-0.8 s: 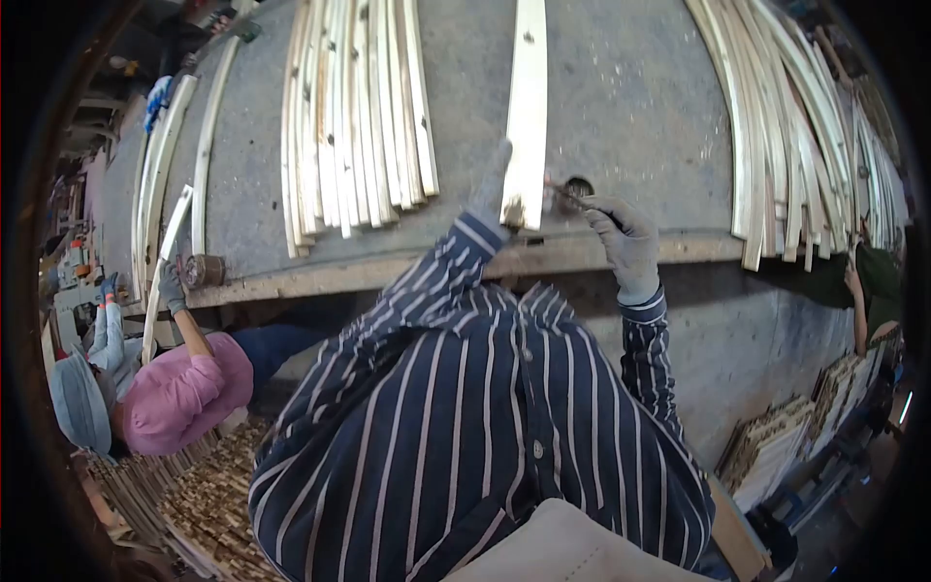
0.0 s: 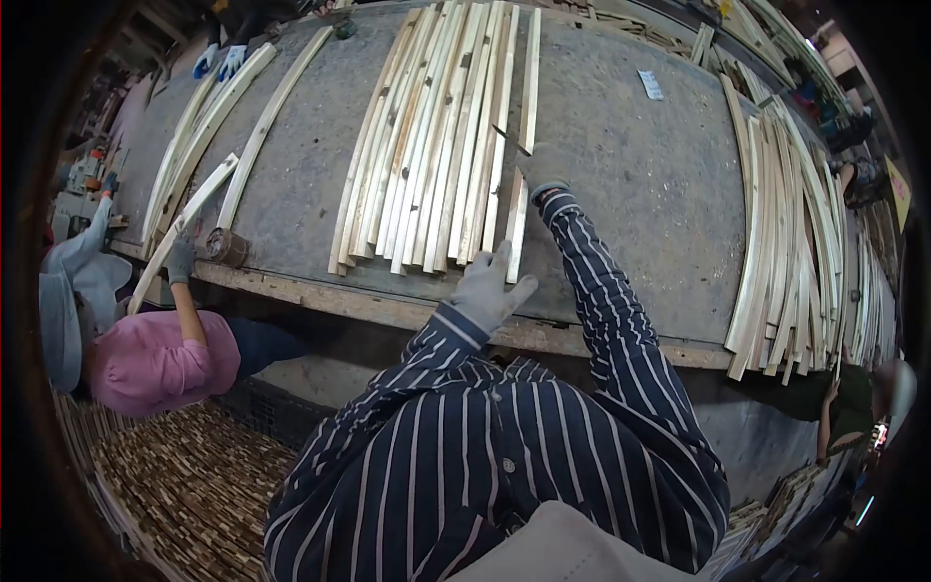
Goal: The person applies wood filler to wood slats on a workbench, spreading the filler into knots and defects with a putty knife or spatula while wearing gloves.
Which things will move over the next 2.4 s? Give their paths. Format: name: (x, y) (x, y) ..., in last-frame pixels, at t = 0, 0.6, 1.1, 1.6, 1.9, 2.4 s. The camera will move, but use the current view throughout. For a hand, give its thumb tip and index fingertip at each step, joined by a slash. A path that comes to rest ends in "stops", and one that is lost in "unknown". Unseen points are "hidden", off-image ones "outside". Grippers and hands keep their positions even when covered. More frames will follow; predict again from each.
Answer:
thin metal putty knife: (512, 141) (520, 145) outside hidden hidden hidden
left hand: (532, 280)/(500, 243) (500, 319)/(483, 282) (525, 351)/(512, 307) (536, 354)/(526, 311) (570, 351)/(565, 312) (591, 363)/(587, 328)
right hand: (519, 157)/(533, 160) (521, 158)/(521, 156) outside outside (674, 142)/(668, 139) (655, 252)/(653, 241)

